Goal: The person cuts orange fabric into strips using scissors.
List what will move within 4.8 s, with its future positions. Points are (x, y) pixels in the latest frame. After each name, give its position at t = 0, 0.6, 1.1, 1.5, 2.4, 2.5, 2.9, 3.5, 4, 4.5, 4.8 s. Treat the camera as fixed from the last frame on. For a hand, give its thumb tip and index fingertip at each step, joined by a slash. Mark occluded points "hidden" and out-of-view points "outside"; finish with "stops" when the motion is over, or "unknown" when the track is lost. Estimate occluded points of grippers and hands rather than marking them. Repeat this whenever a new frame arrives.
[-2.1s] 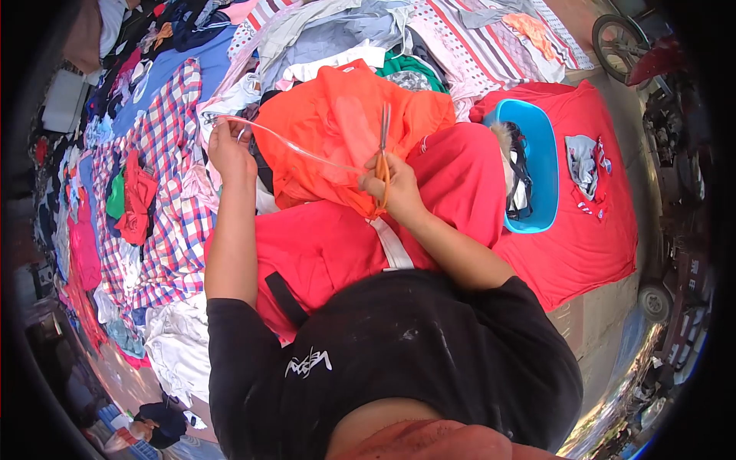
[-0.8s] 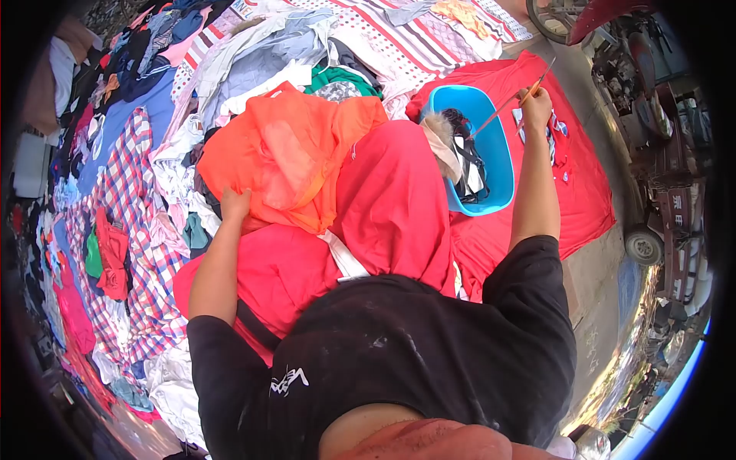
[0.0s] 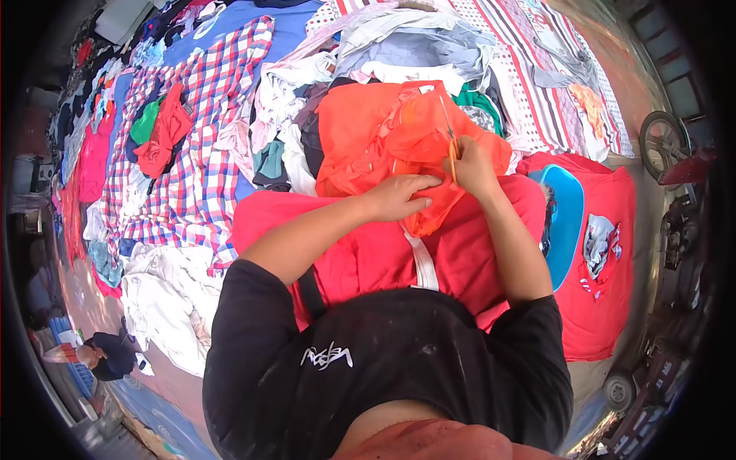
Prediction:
orange-handled scissors: (451, 138) (606, 128) (616, 112) hidden (690, 107) (668, 98) (637, 102) (521, 129) (408, 164) (436, 151) (438, 157)
orange jacket: (397, 144) (434, 156) (436, 152) (491, 135) (474, 145) (459, 134) (439, 135) (443, 130) (418, 121) (420, 127) (419, 128)
left hand: (426, 201)/(433, 182) (401, 235)/(393, 223) (406, 225)/(410, 216) (424, 194)/(420, 183) (411, 159)/(418, 155) (407, 153)/(415, 148) (407, 159)/(409, 155) (422, 196)/(413, 194) (411, 190)/(410, 195) (416, 181)/(416, 185) (417, 183)/(416, 186)
right hand: (448, 159)/(455, 159) (580, 116)/(585, 124) (594, 104)/(589, 98) unknown

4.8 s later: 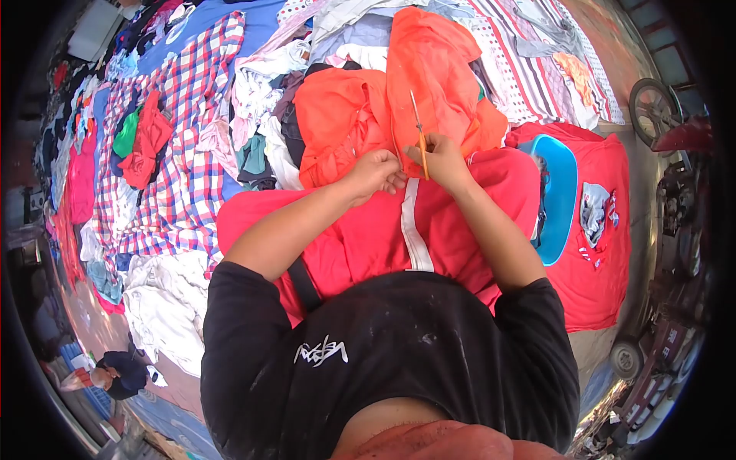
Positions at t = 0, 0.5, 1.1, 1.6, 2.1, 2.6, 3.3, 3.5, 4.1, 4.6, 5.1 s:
orange-handled scissors: (421, 136) (423, 208) (423, 200) (426, 187) (426, 186) (421, 189) (413, 192) (415, 201) (426, 208) (424, 206) (417, 197)
left hand: (401, 164)/(400, 168) (406, 153)/(405, 156) (408, 153)/(410, 157) (412, 160)/(420, 164) (410, 156)/(415, 162) (407, 163)/(410, 168) (401, 167)/(400, 172) (391, 156)/(393, 164) (395, 156)/(399, 165) (401, 166)/(406, 177) (398, 174)/(403, 183)
right hand: (409, 148)/(421, 154) (415, 206)/(414, 228) (411, 202)/(426, 223) (414, 185)/(427, 210) (416, 188)/(425, 208) (410, 191)/(419, 211) (404, 197)/(424, 212) (403, 202)/(414, 223) (421, 209)/(420, 230) (419, 204)/(420, 230) (413, 195)/(414, 220)

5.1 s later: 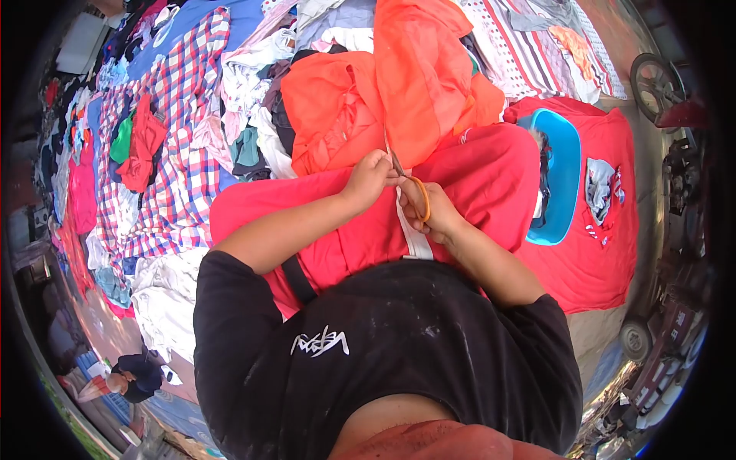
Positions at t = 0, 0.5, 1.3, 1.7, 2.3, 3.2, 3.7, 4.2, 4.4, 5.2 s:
orange-handled scissors: (407, 179) (403, 122) (415, 28) (449, 6) (395, 122) (407, 157) (408, 155) (411, 159) (415, 168) (380, 64)
orange jacket: (390, 90) (384, 93) (372, 104) (382, 106) (364, 103) (373, 107) (373, 107) (373, 108) (371, 107) (360, 107)
thin orange zipper strip: hidden (394, 149) (412, 132) (426, 112) (363, 163) (369, 181) (369, 183) (370, 182) (369, 177) (372, 172)
left hand: (388, 157)/(394, 165) (397, 169)/(401, 176) (414, 221)/(408, 225) (411, 224)/(403, 227) (383, 118)/(380, 122) (393, 143)/(388, 154) (396, 148)/(391, 158) (396, 139)/(393, 150) (388, 128)/(386, 140) (383, 143)/(381, 149)
right hand: (403, 178)/(406, 204) (393, 119)/(402, 144) (404, 17)/(415, 35) outside/(445, 13) (387, 124)/(398, 150) (399, 159)/(405, 181) (398, 157)/(408, 181) (403, 160)/(415, 186) (404, 177)/(421, 197) (374, 84)/(379, 84)

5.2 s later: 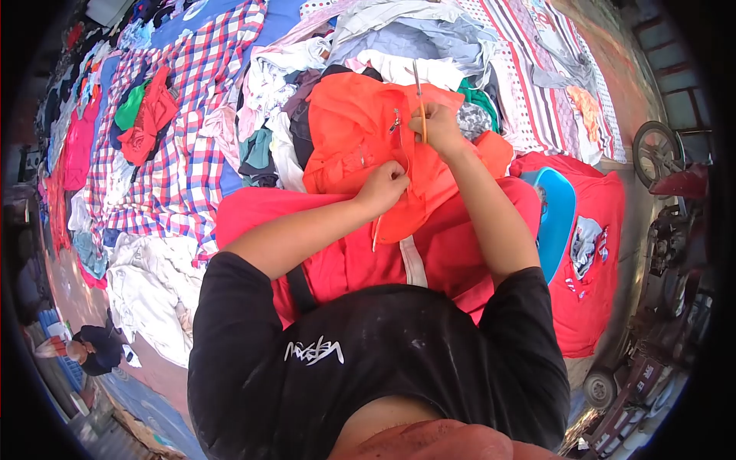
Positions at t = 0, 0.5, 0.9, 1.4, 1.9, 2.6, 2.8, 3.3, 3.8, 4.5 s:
orange-handled scissors: (421, 103) (452, 111) (451, 111) (435, 215) (429, 204) (429, 195) (437, 186) (447, 177) (471, 170) (434, 174)
orange jacket: (391, 140) (406, 143) (402, 144) (409, 144) (414, 146) (412, 145) (414, 145) (414, 148) (416, 149) (421, 143)
thin orange zipper strip: (389, 205) (396, 190) (393, 192) (397, 200) (402, 196) (402, 196) (406, 195) (416, 197) (423, 200) (404, 202)
left hand: (405, 179)/(401, 184) (415, 158)/(405, 168) (412, 169)/(403, 178) (414, 164)/(414, 173) (414, 171)/(417, 182) (416, 180)/(414, 191) (418, 184)/(415, 196) (420, 197)/(414, 207) (412, 211)/(414, 215) (423, 157)/(416, 150)
right hand: (410, 122)/(415, 122) (434, 115)/(433, 119) (438, 115)/(446, 129) (434, 214)/(420, 232) (428, 202)/(418, 225) (426, 188)/(415, 208) (434, 179)/(424, 202) (446, 171)/(433, 192) (472, 164)/(455, 184) (422, 174)/(428, 191)

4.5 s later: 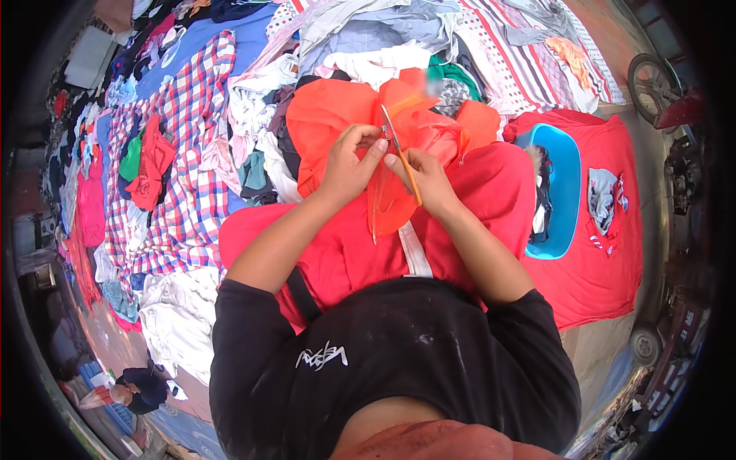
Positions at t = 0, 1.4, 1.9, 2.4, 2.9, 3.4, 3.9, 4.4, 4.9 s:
orange-handled scissors: (401, 155) (402, 169) (411, 143) (608, 114) (616, 147) (433, 123) (363, 108) (365, 120) (367, 129)
orange jacket: (379, 129) (373, 136) (373, 136) (385, 139) (385, 138) (373, 145) (355, 145) (398, 86) (401, 108)
thin orange zipper strip: (376, 190) (326, 148) (376, 159) (530, 122) (583, 169) hidden hidden hidden hidden
left hand: (383, 142)/(378, 137) (241, 100)/(249, 98) (373, 147)/(379, 146) (347, 152)/(341, 152) (351, 172)/(351, 164) (388, 205)/(384, 192) (390, 246)/(400, 233) (396, 222)/(400, 199) (402, 245)/(408, 231)
right hand: (387, 158)/(400, 174) (393, 187)/(398, 186) (388, 171)/(390, 147) (574, 121)/(576, 103) (604, 148)/(607, 151) (426, 138)/(436, 125) (371, 106)/(373, 96) outside (367, 142)/(375, 142)

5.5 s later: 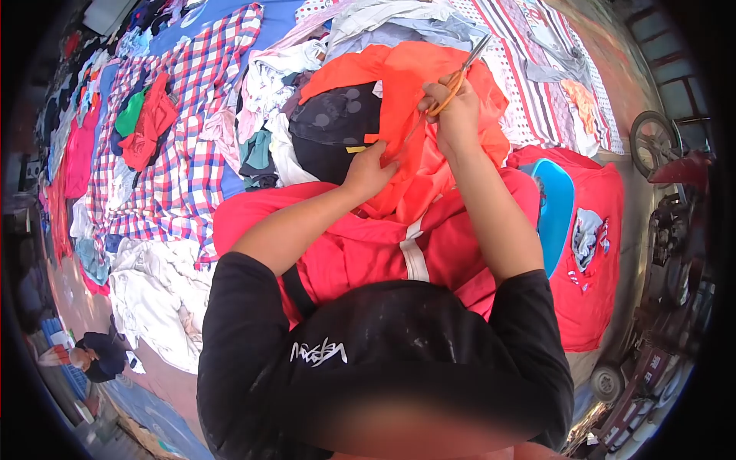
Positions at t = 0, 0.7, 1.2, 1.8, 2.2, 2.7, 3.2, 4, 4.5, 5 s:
orange-handled scissors: (460, 76) (557, 88) (543, 92) (529, 96) (536, 99) (464, 83) (390, 124) (429, 99) (692, 127) hidden
orange jacket: (425, 121) (452, 118) (446, 118) (435, 121) (433, 124) (395, 131) (309, 179) (292, 181) (483, 142) (452, 123)
left hand: (398, 166)/(387, 151) (402, 160)/(414, 146) (400, 174)/(398, 166) (379, 174)/(382, 163) (368, 146)/(375, 134) (231, 158)/(247, 157) (34, 257)/(32, 253) (61, 239)/(58, 228) (284, 215)/(281, 213) (378, 173)/(378, 177)
right hand: (428, 85)/(441, 80) (535, 77)/(542, 79) (514, 85)/(524, 88) (506, 93)/(513, 92) (511, 94)/(518, 93) (459, 100)/(466, 89) (398, 133)/(400, 124) (409, 106)/(408, 103) (675, 100)/(681, 105) outside

